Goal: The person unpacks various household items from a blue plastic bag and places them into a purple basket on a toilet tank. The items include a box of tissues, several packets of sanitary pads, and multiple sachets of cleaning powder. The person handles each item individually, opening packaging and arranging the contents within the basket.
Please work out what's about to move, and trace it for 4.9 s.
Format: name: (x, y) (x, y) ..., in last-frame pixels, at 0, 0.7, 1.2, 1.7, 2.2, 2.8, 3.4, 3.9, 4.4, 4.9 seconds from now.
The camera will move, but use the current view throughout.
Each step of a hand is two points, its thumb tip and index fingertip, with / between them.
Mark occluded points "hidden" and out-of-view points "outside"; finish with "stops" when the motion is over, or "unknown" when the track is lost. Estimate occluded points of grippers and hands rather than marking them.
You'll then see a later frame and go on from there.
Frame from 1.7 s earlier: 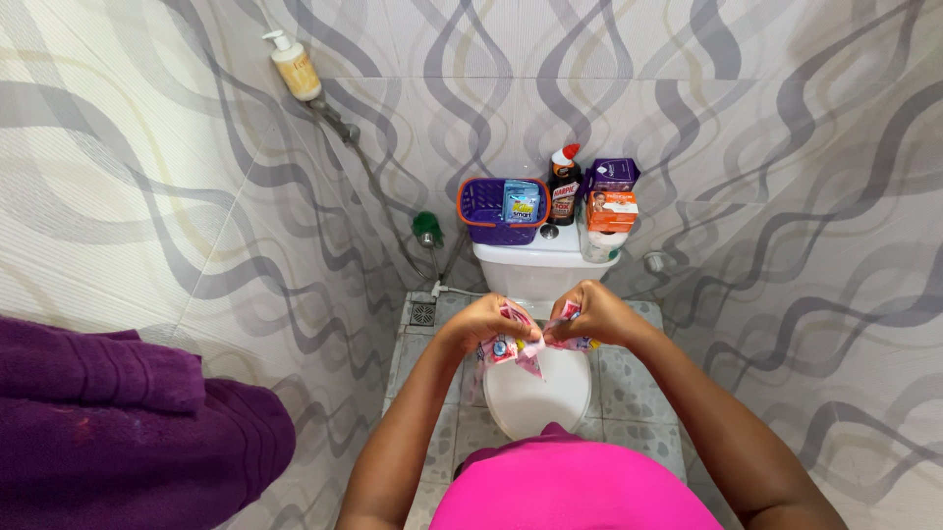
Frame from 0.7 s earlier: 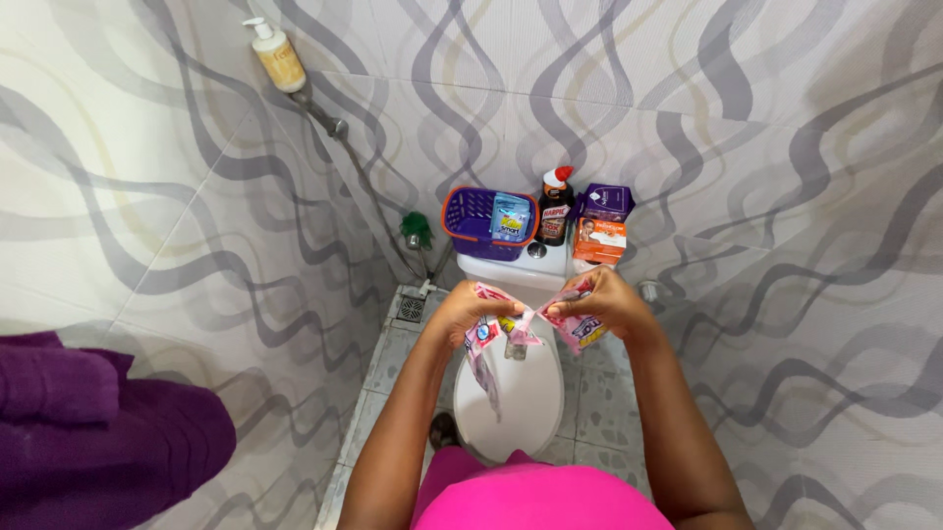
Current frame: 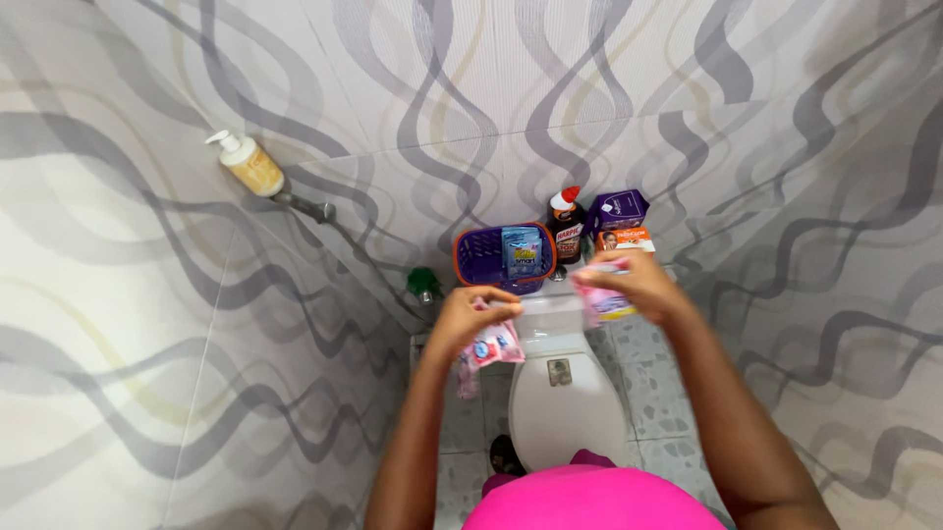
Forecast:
pink detergent sachet: (606, 296) (505, 261) (524, 243) (517, 263) (507, 246) hidden hidden hidden hidden hidden
pink detergent sachet: (494, 344) (489, 320) (464, 305) (470, 287) (491, 273) (510, 260) (516, 264) (503, 255) (516, 262) (516, 262)
pink detergent sachet: hidden hidden hidden hidden hidden hidden hidden hidden (552, 268) (618, 288)
pink detergent sachet strip: (480, 359) (498, 328) (464, 322) (468, 314) (485, 312) (491, 308) (467, 299) (481, 305) (538, 300) (564, 339)
left hand: (517, 312)/(514, 304) (492, 278)/(498, 284) (451, 270)/(462, 286) (455, 267)/(460, 280) (471, 263)/(483, 276) (500, 270)/(501, 274) (459, 258)/(466, 272) (465, 256)/(480, 275) (521, 273)/(533, 279) (585, 299)/(584, 307)
right hand: (584, 281)/(583, 283) (532, 264)/(531, 261) (539, 231)/(537, 228) (528, 250)/(526, 248) (504, 276)/(500, 265) (528, 257)/(526, 255) (526, 255)/(531, 256) (507, 247)/(499, 262) (547, 288)/(545, 282) (609, 273)/(625, 240)

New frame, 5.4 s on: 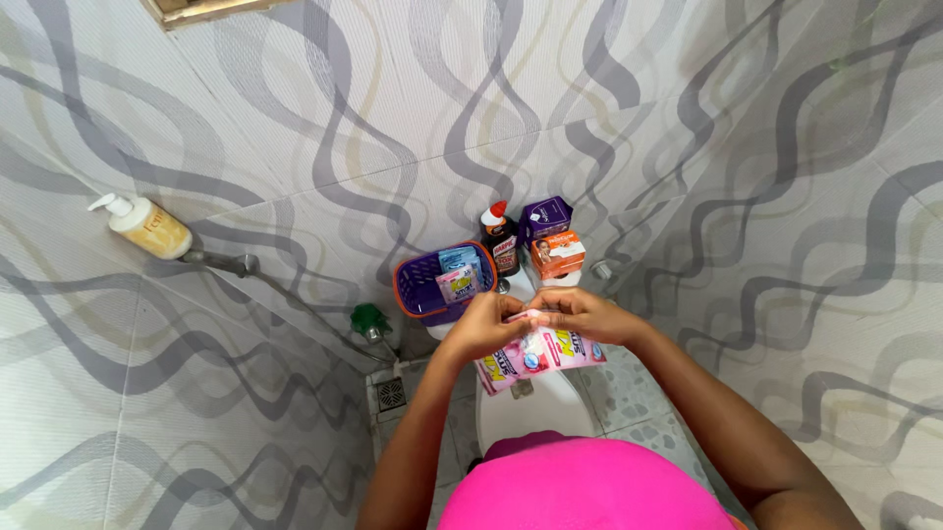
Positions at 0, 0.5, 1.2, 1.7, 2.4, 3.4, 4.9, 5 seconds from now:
pink detergent sachet: (572, 347) (553, 351) (579, 360) (590, 373) (584, 369) (580, 298) (458, 282) (463, 284)
pink detergent sachet strip: (504, 364) (514, 363) (529, 365) (524, 382) (515, 377) (416, 328) (424, 322) (433, 317)
left hand: (534, 324)/(529, 324) (540, 316)/(531, 328) (544, 347)/(548, 345) (542, 374)/(549, 365) (535, 380)/(537, 370) (424, 299)/(429, 298) (409, 289)/(418, 288) (413, 283)/(422, 283)
right hand: (539, 318)/(528, 321) (549, 317)/(553, 327) (554, 354)/(572, 351) (559, 379)/(560, 368) (558, 388)/(560, 371) (565, 284)/(563, 283) (477, 304)/(460, 293) (476, 335)/(456, 316)

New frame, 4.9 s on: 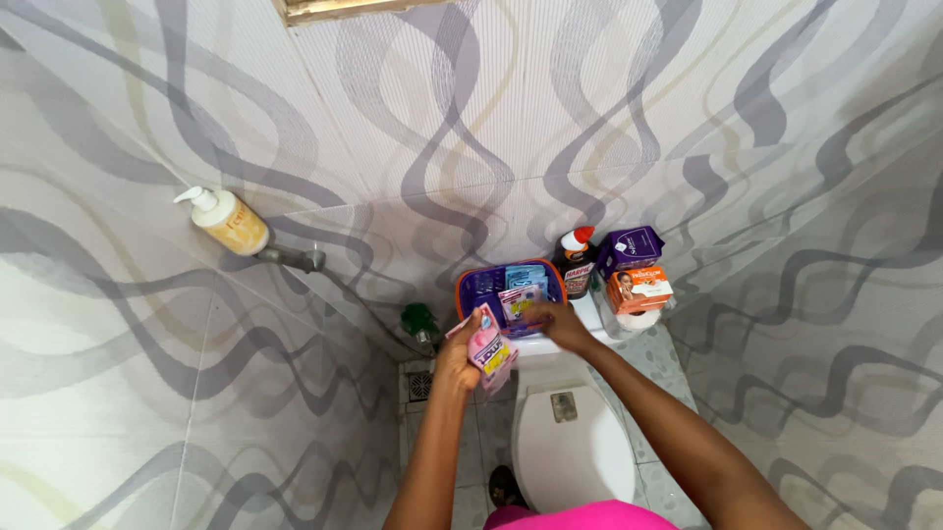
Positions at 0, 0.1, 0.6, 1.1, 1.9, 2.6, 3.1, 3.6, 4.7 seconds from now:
pink detergent sachet: hidden hidden (634, 400) (628, 410) (686, 447) (700, 458) (656, 443) (649, 439) (649, 445)
pink detergent sachet strip: (489, 350) (500, 346) (559, 364) (595, 411) (626, 444) (636, 455) (622, 451) stops
left hand: (478, 313)/(485, 311) (484, 307)/(491, 306) (524, 333)/(510, 318) (625, 378)/(600, 377) (652, 399)/(633, 410) (665, 415)/(648, 418) (643, 398)/(641, 416) (633, 390)/(636, 410) (637, 400)/(631, 416)
right hand: (540, 331)/(522, 315) (538, 367)/(519, 343) (597, 376)/(591, 371) (629, 379)/(619, 375) (649, 413)/(646, 412) (674, 424)/(678, 432) (658, 412)/(657, 420) (654, 414)/(658, 415) (650, 411)/(653, 416)

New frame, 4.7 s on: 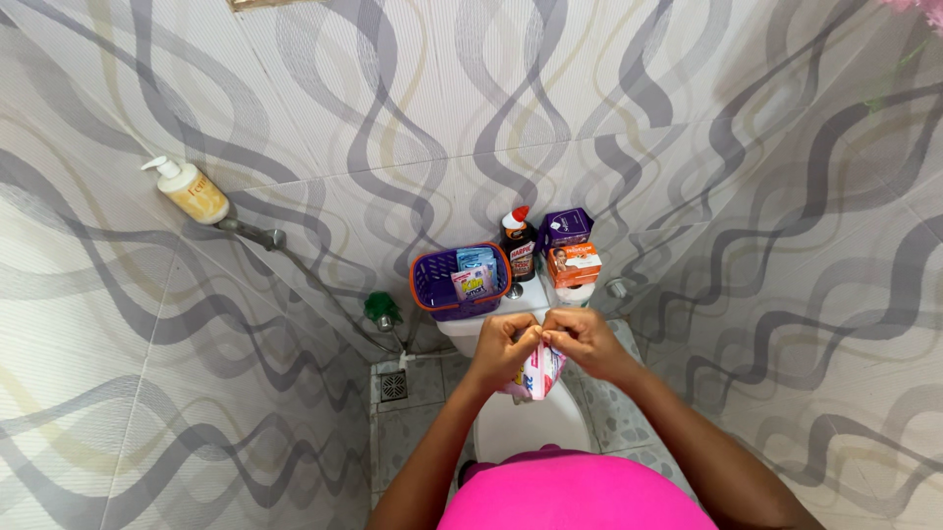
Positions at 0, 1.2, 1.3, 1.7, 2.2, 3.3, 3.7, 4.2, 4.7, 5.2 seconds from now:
pink detergent sachet: (548, 367) (552, 349) (551, 349) (577, 372) (583, 374) (578, 370) (587, 379) (583, 356) (605, 327) (542, 323)
pink detergent sachet strip: (525, 377) (518, 368) (518, 368) (519, 385) (523, 374) (517, 371) (512, 381) (512, 366) (486, 333) (488, 341)
left hand: (537, 329)/(535, 345) (533, 319)/(541, 328) (533, 320)/(543, 326) (536, 370)/(542, 366) (538, 352)/(544, 355) (532, 362)/(532, 357) (533, 393)/(529, 377) (523, 353)/(523, 347) (492, 306)/(499, 305) (517, 313)/(506, 306)
right hand: (546, 336)/(552, 342) (538, 336)/(551, 341) (538, 335)/(549, 337) (551, 374)/(561, 361) (552, 355)/(562, 361) (545, 361)/(562, 360) (555, 397)/(553, 380) (548, 354)/(554, 349) (572, 318)/(576, 314) (520, 305)/(524, 284)

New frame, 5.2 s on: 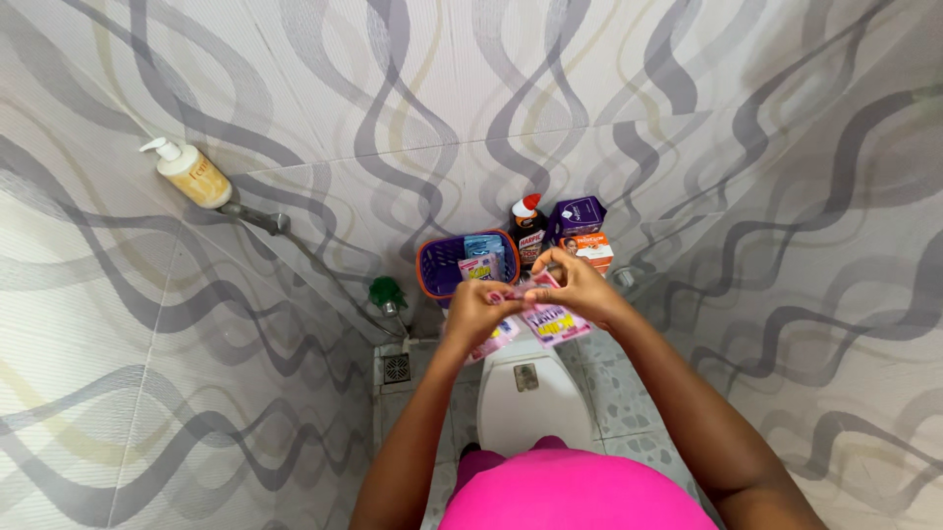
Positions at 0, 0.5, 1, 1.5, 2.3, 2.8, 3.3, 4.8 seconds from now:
pink detergent sachet: (551, 317) (488, 272) stops
pink detergent sachet: hidden hidden hidden hidden (551, 332) (597, 355) (580, 357) (582, 347)
pink detergent sachet strip: (495, 333) (461, 336) (447, 330) (449, 325) (519, 317) (543, 352) (549, 360) (540, 348)
left hand: (526, 305)/(514, 298) (463, 293)/(460, 288) (425, 295)/(443, 309) (417, 293)/(436, 306) (524, 290)/(534, 272) (573, 325)/(558, 323) (567, 322)/(558, 327) (558, 320)/(558, 328)
right hand: (529, 298)/(534, 276) (505, 274)/(504, 267) (492, 255)/(488, 251) (488, 264)/(488, 261) (533, 323)/(532, 319) (571, 335)/(581, 342) (575, 328)/(588, 333) (566, 331)/(577, 341)

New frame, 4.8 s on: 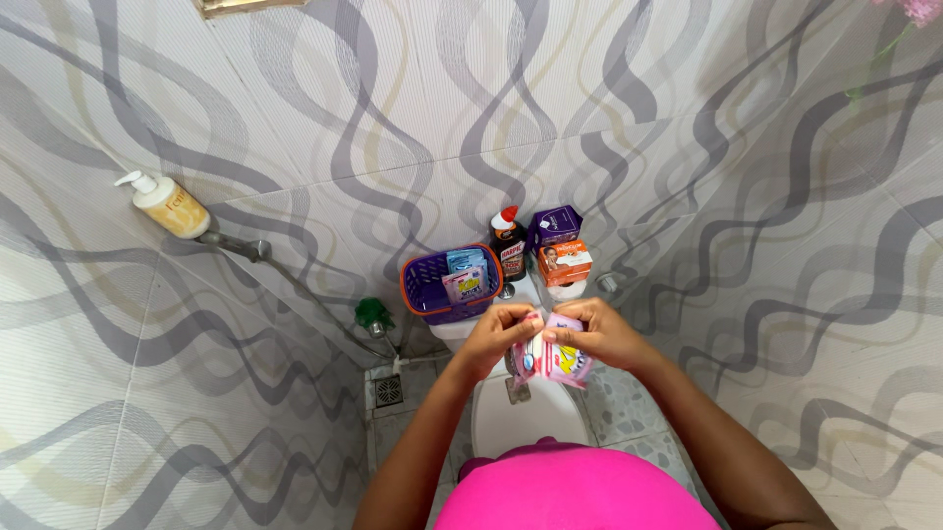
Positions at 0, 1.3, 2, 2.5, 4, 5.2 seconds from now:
pink detergent sachet: (566, 353) (576, 373) (567, 370) (567, 342) (546, 298) (523, 286)
pink detergent sachet strip: (525, 356) (512, 374) (508, 374) (505, 359) (530, 314) (517, 290)
left hand: (540, 327)/(541, 336) (539, 383)/(528, 369) (527, 386)/(523, 365) (527, 349)/(528, 344) (530, 308)/(537, 297) (513, 294)/(515, 279)
right hand: (548, 338)/(561, 347) (552, 383)/(554, 376) (556, 389)/(558, 370) (545, 349)/(554, 344) (543, 301)/(543, 292) (525, 306)/(529, 282)

